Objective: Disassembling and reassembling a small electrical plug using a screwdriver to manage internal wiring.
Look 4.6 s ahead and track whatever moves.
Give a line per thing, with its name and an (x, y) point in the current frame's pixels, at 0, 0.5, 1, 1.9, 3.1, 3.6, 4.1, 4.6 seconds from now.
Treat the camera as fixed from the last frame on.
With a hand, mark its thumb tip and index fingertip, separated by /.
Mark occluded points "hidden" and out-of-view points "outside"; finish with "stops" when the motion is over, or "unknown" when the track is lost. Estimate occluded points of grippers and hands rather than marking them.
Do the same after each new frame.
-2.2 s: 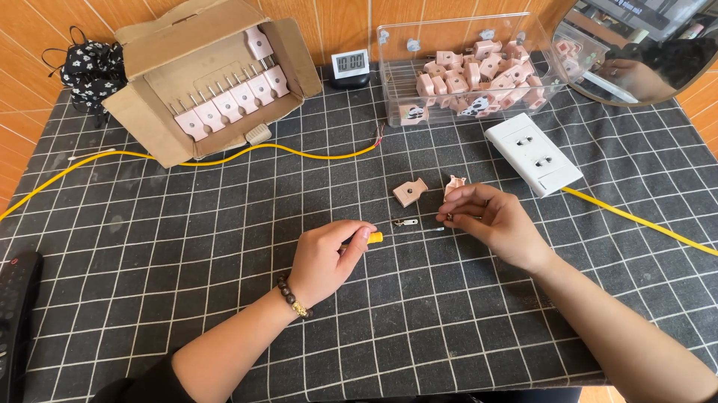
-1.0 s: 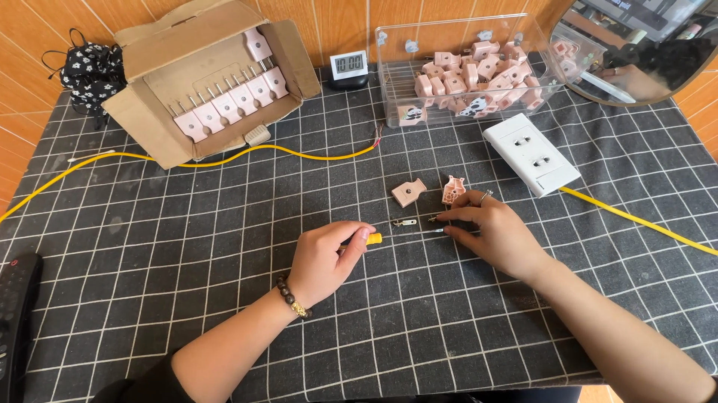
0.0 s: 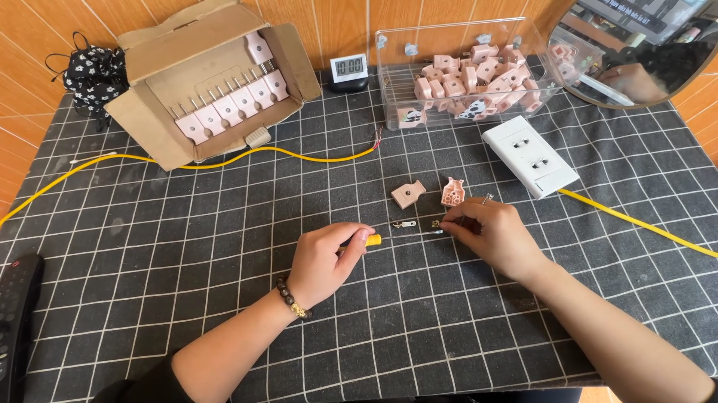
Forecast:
yellow-handled screwdriver: (374, 240) (374, 239) (367, 227) (376, 234) (373, 243) (375, 239) (377, 236) (364, 226)
metal plug prong: (436, 224) (442, 225) (450, 213) (449, 217) (447, 219) (449, 217) (449, 216) (443, 218)

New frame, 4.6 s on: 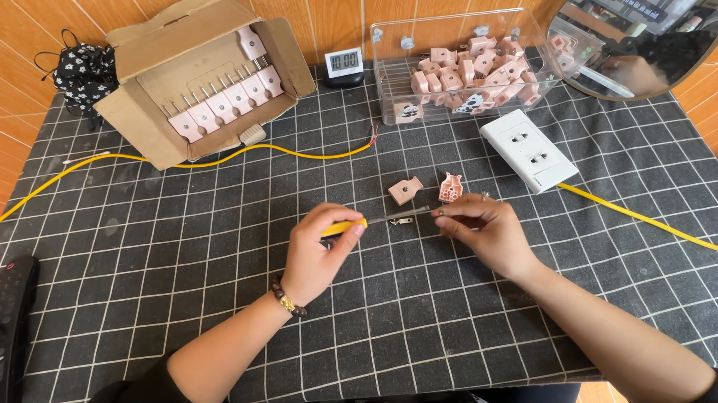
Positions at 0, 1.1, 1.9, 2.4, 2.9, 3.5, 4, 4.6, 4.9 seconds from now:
metal plug prong: (440, 214) (417, 243) (425, 245) stops
metal plug prong: (402, 221) (402, 221) (402, 221) (402, 221) (402, 221) (396, 236) (401, 234) (398, 227) (415, 223)
right hand: (438, 221)/(433, 214) (428, 238)/(423, 233) (445, 227)/(439, 220) (443, 236)/(429, 226) (436, 228)/(428, 217) (423, 239)/(411, 230) (422, 237)/(407, 229) (417, 245)/(409, 234) (433, 234)/(430, 229)

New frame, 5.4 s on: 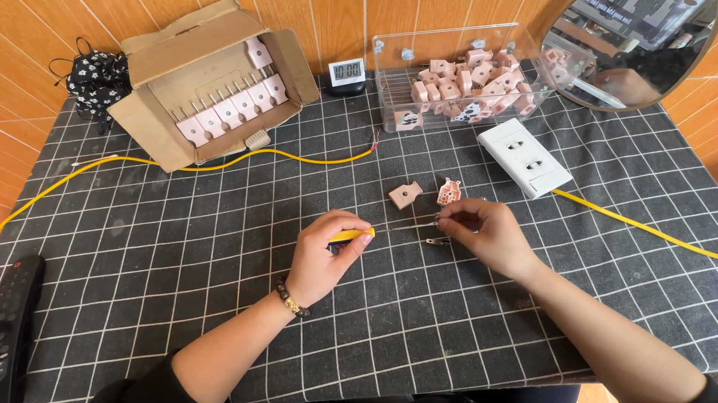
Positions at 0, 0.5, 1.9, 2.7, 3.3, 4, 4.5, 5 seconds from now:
yellow-handled screwdriver: (367, 233) (368, 233) (381, 241) (389, 258) (377, 233) (376, 238) (376, 235) (374, 241)
metal plug prong: (439, 219) (442, 214) (450, 208) (449, 209) (447, 212) stops
left hand: (368, 235)/(370, 228) (367, 234)/(369, 229) (370, 250)/(385, 254) (380, 270)/(394, 278) (372, 241)/(379, 221) (369, 237)/(378, 227) (371, 238)/(380, 226) (367, 236)/(375, 230)
right hand: (442, 227)/(437, 218) (446, 217)/(439, 213) (449, 211)/(444, 210) (452, 209)/(447, 210) (444, 217)/(440, 212) stops

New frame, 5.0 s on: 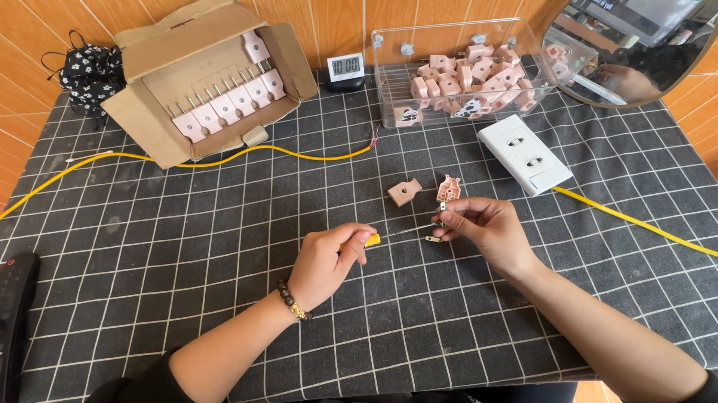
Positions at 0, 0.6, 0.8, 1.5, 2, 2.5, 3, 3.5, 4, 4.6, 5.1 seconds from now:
yellow-handled screwdriver: (372, 240) (341, 211) (338, 210) (343, 211) (343, 211) (343, 211) (343, 211) (343, 211) (343, 207) (366, 239) (369, 240)
metal plug prong: (442, 212) (438, 214) (435, 213) (435, 222) (439, 218) (435, 228) (433, 235) (434, 238) (435, 231) (438, 220) (437, 223)
yellow cable with stripped end: (211, 165) (211, 165) (211, 165) (211, 207) (228, 232) (225, 229) (227, 229) (226, 237) (223, 240) (227, 233) (228, 231)
left hand: (365, 234)/(373, 229) (341, 218)/(344, 205) (343, 215)/(340, 197) (342, 188)/(350, 177) (376, 256)/(389, 248) (381, 258)/(390, 252) (377, 261)/(389, 255) (382, 271)/(390, 268) (334, 221)/(346, 202) (358, 236)/(367, 232) (366, 247)/(374, 236)
right hand: (442, 215)/(438, 210) (438, 218)/(434, 213) (436, 221)/(431, 215) (436, 230)/(431, 225) (438, 224)/(433, 218) (440, 226)/(432, 225) (437, 233)/(428, 231) (435, 240)/(428, 234) (434, 232)/(426, 232) (441, 220)/(434, 220) (437, 222)/(432, 221)

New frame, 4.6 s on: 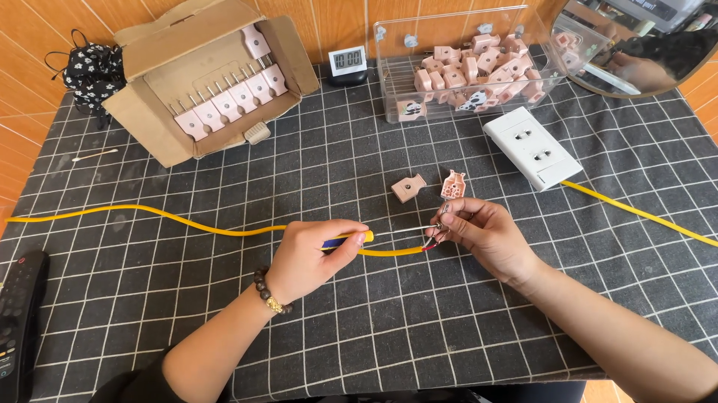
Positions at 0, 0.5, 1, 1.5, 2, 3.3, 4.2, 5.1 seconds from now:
yellow-handled screwdriver: (367, 236) (370, 238) (373, 238) (376, 243) (379, 241) (337, 220) stops
metal plug prong: hidden hidden hidden hidden hidden (439, 237) (416, 226) (437, 210)
metal plug prong: (442, 216) (440, 219) (441, 217) (440, 221) (442, 215) (414, 184) (420, 190) (427, 200)
left hand: (359, 233)/(368, 229) (366, 245)/(375, 234) (367, 244)/(377, 238) (373, 250)/(380, 246) (375, 246)/(383, 235) (373, 246)/(384, 237) (375, 251)/(386, 242) (380, 256)/(388, 248)
right hand: (444, 216)/(438, 216) (441, 218)/(436, 217) (443, 216)/(439, 216) (441, 220)/(438, 219) (444, 214)/(441, 215) (435, 244)/(435, 226) (425, 235)/(425, 215) (443, 210)/(437, 211)

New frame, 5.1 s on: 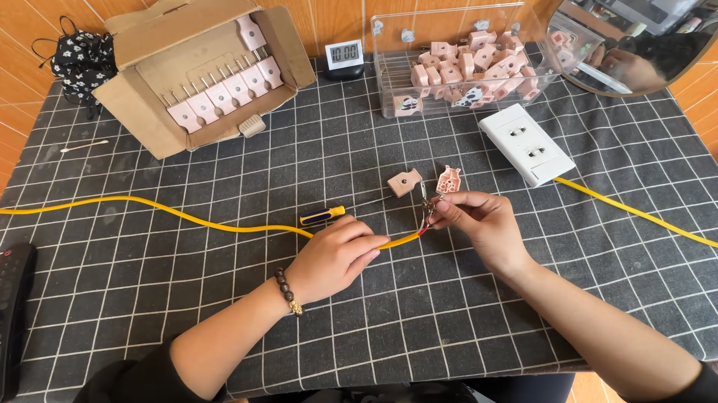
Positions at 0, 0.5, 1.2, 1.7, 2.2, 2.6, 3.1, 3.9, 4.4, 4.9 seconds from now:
yellow-handled screwdriver: (338, 212) (338, 212) (338, 212) (338, 212) (340, 199) (359, 227) (358, 229) (361, 230) (377, 252) (360, 229)
metal plug prong: (434, 204) (433, 207) (435, 211) (440, 206) (435, 214) (433, 215) (430, 218) (430, 218) (426, 225) (432, 214)
metal plug prong: (424, 194) (428, 198) (425, 195) (422, 194) (418, 200) (418, 201) (418, 204) (422, 205) (418, 208) (421, 199)
left hand: (377, 249)/(385, 241) (376, 252)/(386, 245) (372, 243)/(379, 236) (371, 243)/(378, 238) (330, 212)/(343, 196) (353, 221)/(358, 219) (352, 225)/(359, 223) (350, 234)/(364, 231) (371, 249)/(381, 240) (355, 227)/(363, 222)
right hand: (440, 204)/(434, 205) (440, 205)/(435, 204) (438, 211)/(432, 210) (443, 207)/(438, 206) (439, 216)/(432, 213) (437, 218)/(431, 215) (434, 221)/(429, 218) (434, 219)/(431, 217) (426, 231)/(422, 228) (438, 215)/(432, 213)

